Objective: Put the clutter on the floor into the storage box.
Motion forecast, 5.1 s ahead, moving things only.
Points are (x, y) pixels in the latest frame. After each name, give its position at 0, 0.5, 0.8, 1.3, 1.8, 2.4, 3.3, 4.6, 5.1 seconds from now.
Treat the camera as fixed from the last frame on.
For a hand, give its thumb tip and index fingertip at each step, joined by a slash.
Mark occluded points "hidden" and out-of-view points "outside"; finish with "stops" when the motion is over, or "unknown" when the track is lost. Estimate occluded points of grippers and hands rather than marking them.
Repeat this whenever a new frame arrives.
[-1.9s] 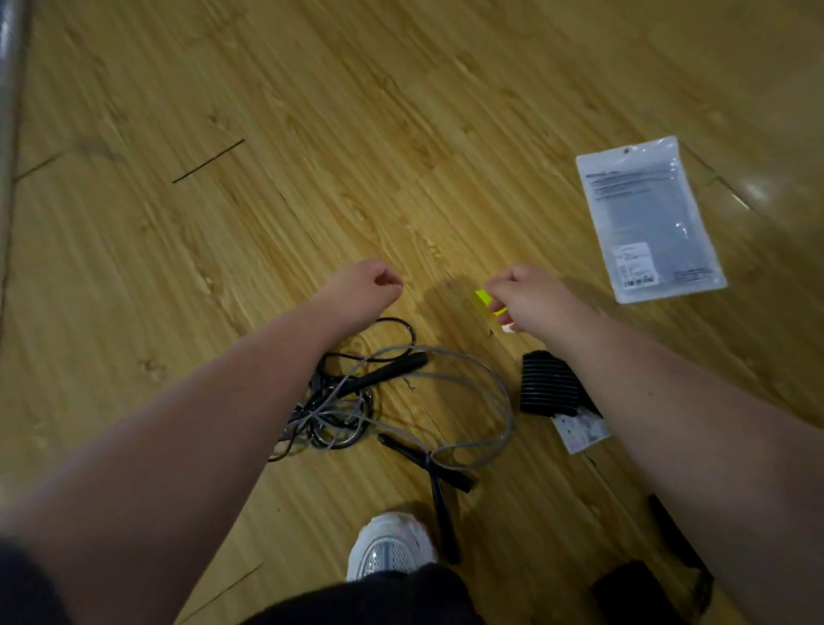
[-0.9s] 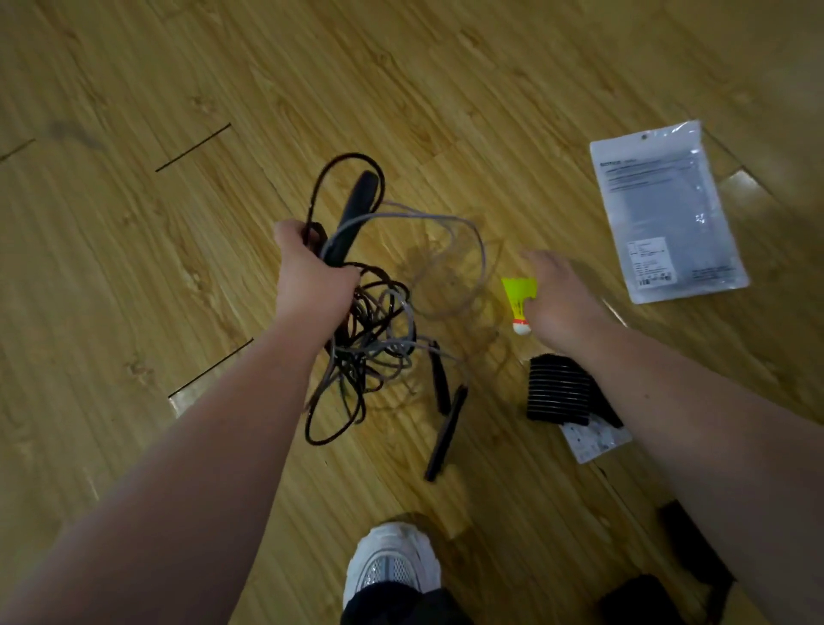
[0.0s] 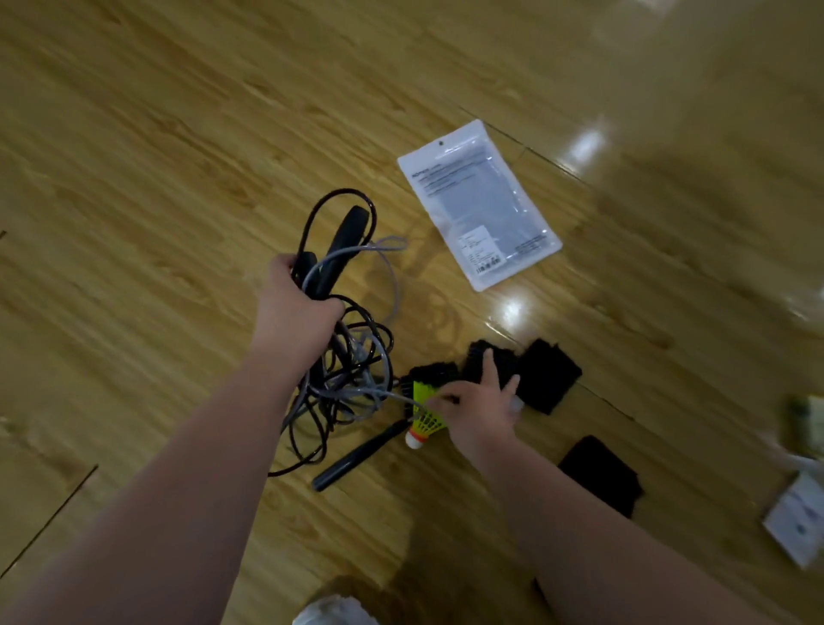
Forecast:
tangled black and gray jump ropes: (337, 348) (358, 347) (370, 355) (375, 352) (370, 354) (370, 355) (373, 357) (424, 339) hidden
yellow shuttlecock: (426, 412) (450, 435) (469, 414) (491, 332) (582, 293) (538, 333) (489, 400) (658, 377) hidden
black wristband with gray stripes: (431, 380) (431, 380) (431, 380) (431, 380) (431, 380) (431, 380) (453, 376) (583, 281) hidden
black wristband on white card: (489, 367) (491, 399) (499, 388) (502, 400) (502, 400) (502, 400) (482, 423) (651, 285) hidden
left hand: (334, 300)/(305, 255) (352, 303)/(322, 253) (363, 310)/(337, 259) (372, 310)/(353, 260) (371, 316)/(348, 266) (376, 317)/(349, 270) (374, 323)/(355, 272) (415, 294)/(393, 212) unknown
right hand: (425, 394)/(424, 399) (458, 418)/(463, 425) (484, 397)/(481, 404) (495, 336)/(482, 333) (595, 283)/(543, 273) (550, 288)/(517, 306) (459, 369)/(480, 367) (590, 295)/(614, 304) unknown

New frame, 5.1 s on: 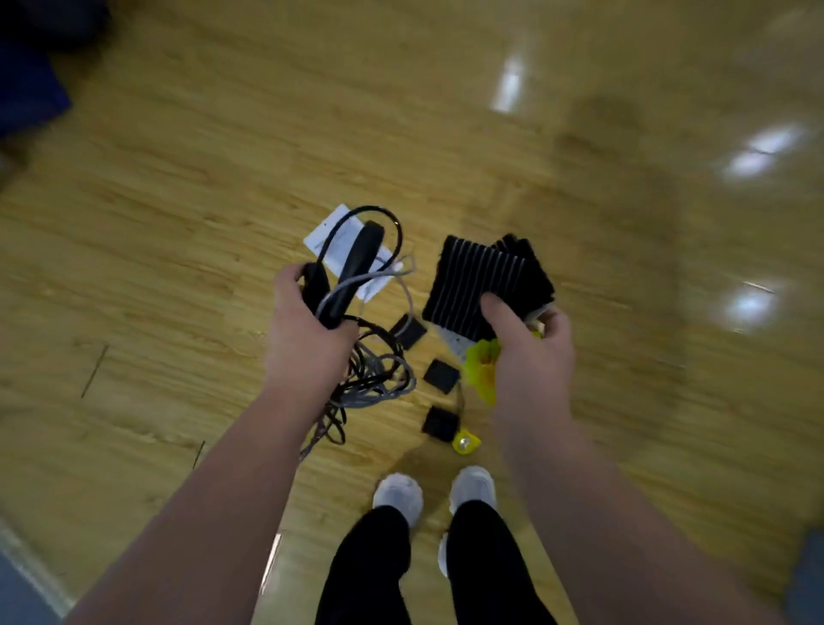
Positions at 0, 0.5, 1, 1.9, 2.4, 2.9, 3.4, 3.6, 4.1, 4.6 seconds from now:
tangled black and gray jump ropes: (354, 341) (781, 445) outside outside outside outside outside outside outside hidden
yellow shuttlecock: (482, 369) hidden hidden outside outside outside outside outside hidden hidden
black wristband with gray stripes: (472, 289) hidden hidden outside outside outside outside hidden hidden hidden
black wristband on white card: (524, 276) hidden hidden outside outside outside hidden hidden hidden hidden

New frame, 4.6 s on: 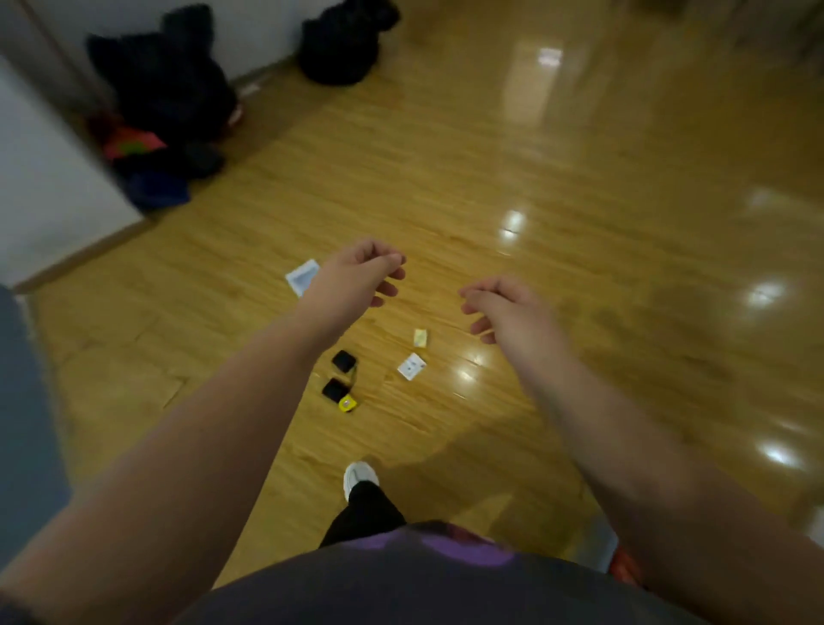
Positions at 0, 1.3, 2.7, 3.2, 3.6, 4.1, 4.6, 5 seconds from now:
white plastic pouch: (304, 277) (304, 277) (304, 277) (304, 277) (304, 277) (304, 277) (315, 275) (342, 289)
black ribbed wristband: hidden (325, 310) (325, 310) (330, 323) (340, 314) (324, 294) (334, 293) (343, 292)
black ribbed wristband: (344, 361) (344, 361) (344, 361) (345, 357) (348, 352) (348, 314) (347, 302) (361, 316)
left hand: (394, 256)/(403, 264) (264, 154)/(272, 158) (343, 313)/(343, 316) (339, 333)/(344, 327) (346, 313)/(352, 313) (340, 292)/(344, 289) (331, 289)/(334, 292) (367, 288)/(365, 285)
right hand: (468, 293)/(460, 294) (298, 160)/(294, 160) (357, 331)/(353, 336) (345, 352)/(355, 348) (344, 350)/(353, 351) (348, 308)/(354, 310) (346, 297)/(352, 299) (358, 312)/(365, 312)

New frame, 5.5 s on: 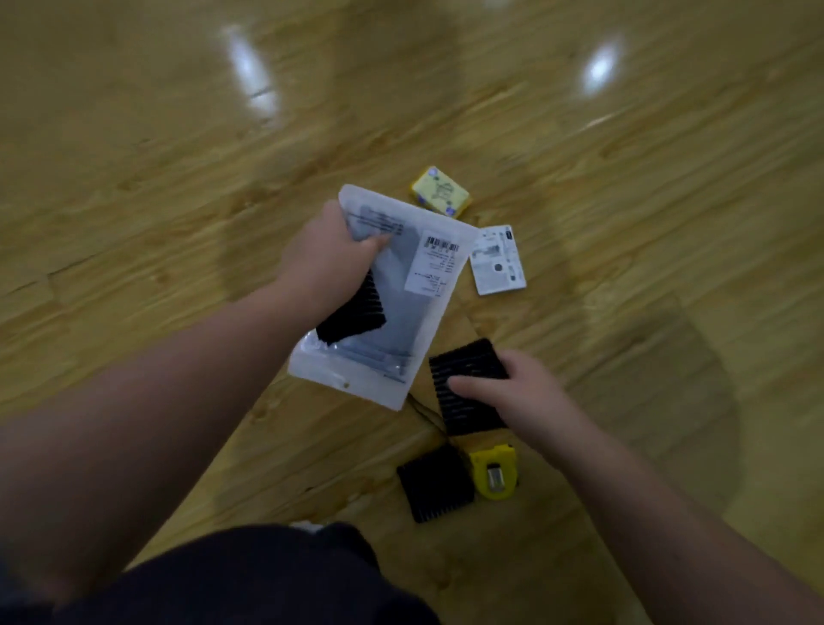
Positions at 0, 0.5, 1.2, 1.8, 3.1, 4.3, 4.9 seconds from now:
white plastic pouch: (389, 299) (426, 327) (421, 319) (430, 319) (406, 274) hidden hidden
black ribbed wristband: (353, 311) (401, 325) (395, 318) (405, 313) (414, 236) hidden hidden
black ribbed wristband: (470, 387) (476, 442) (449, 439) (426, 458) (493, 245) hidden hidden
black ribbed wristband: (436, 483) (436, 483) (436, 483) (421, 476) (477, 267) hidden hidden
yellow tape measure: (493, 472) hidden hidden hidden (482, 283) hidden hidden
small yellow tissue pack: (440, 193) (440, 193) (440, 193) (440, 193) (422, 164) hidden hidden
small white printed card pack: (497, 259) (497, 259) (497, 259) (497, 259) (500, 223) hidden hidden
left hand: (384, 231)/(360, 225) (451, 271)/(425, 256) (439, 258)/(416, 245) (453, 257)/(433, 238) (445, 232)/(440, 184) unknown
right hand: (448, 384)/(454, 374) (463, 446)/(482, 434) (441, 473)/(465, 396) (419, 479)/(433, 445) (472, 242)/(521, 254) unknown

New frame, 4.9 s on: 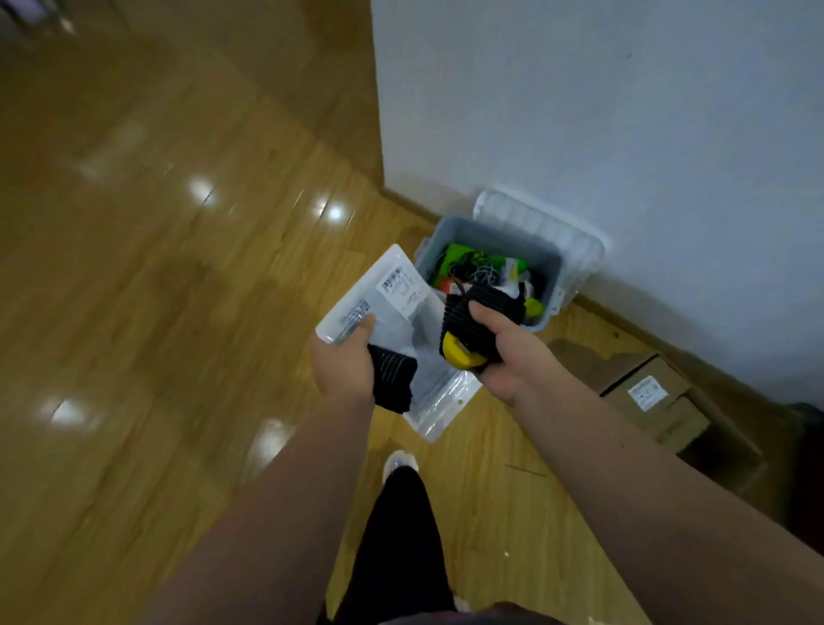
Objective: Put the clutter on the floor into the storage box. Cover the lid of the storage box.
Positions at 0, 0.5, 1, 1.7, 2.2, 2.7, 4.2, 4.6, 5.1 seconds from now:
white plastic pouch: (402, 338) (478, 245) (508, 210) (482, 267) (488, 252) (487, 251) hidden hidden hidden
black ribbed wristband: (391, 378) (462, 270) (497, 223) (472, 265) (482, 236) hidden hidden hidden hidden
black ribbed wristband: (487, 317) (551, 250) (559, 215) (527, 270) hidden hidden hidden hidden hidden
black ribbed wristband: (457, 325) (533, 242) (547, 207) (518, 268) hidden hidden hidden hidden hidden
yellow tape measure: (462, 350) (524, 267) (539, 226) (516, 280) hidden hidden hidden hidden hidden
small white printed card pack: hidden hidden (567, 200) (530, 260) (542, 259) hidden hidden hidden hidden
white storage box lid: (547, 235) (547, 235) (547, 235) (547, 235) (547, 235) (547, 235) (493, 266) stops
left hand: (372, 318)/(350, 318) (461, 224)/(437, 227) (499, 194)/(477, 198) (480, 249)/(463, 246) (486, 250)/(485, 250) (520, 214)/(520, 216) (450, 285)/(449, 298) (447, 300)/(450, 306) (498, 294)/(501, 276)
right hand: (464, 312)/(462, 317) (536, 234)/(534, 248) (550, 202)/(555, 217) (520, 264)/(529, 271) (520, 260)/(527, 263) (540, 225)/(536, 229) (486, 296)/(480, 305) (480, 311)/(472, 317) (533, 295)/(539, 301)

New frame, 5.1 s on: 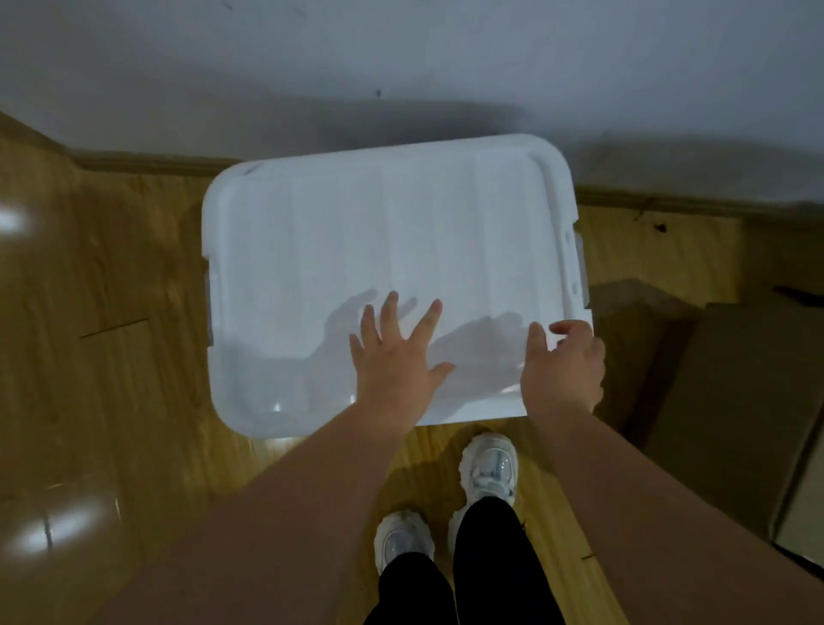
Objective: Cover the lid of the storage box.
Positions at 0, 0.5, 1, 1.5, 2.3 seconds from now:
white storage box lid: (397, 283) (390, 270) (386, 269) (384, 264) (359, 263)
left hand: (452, 357)/(434, 297) (516, 330)/(515, 235) (517, 331)/(517, 235) (441, 269)/(430, 218) (234, 307)/(227, 304)
right hand: (541, 322)/(557, 323) (545, 272)/(602, 275) (565, 274)/(589, 258) (482, 257)/(485, 214) (246, 335)/(235, 239)

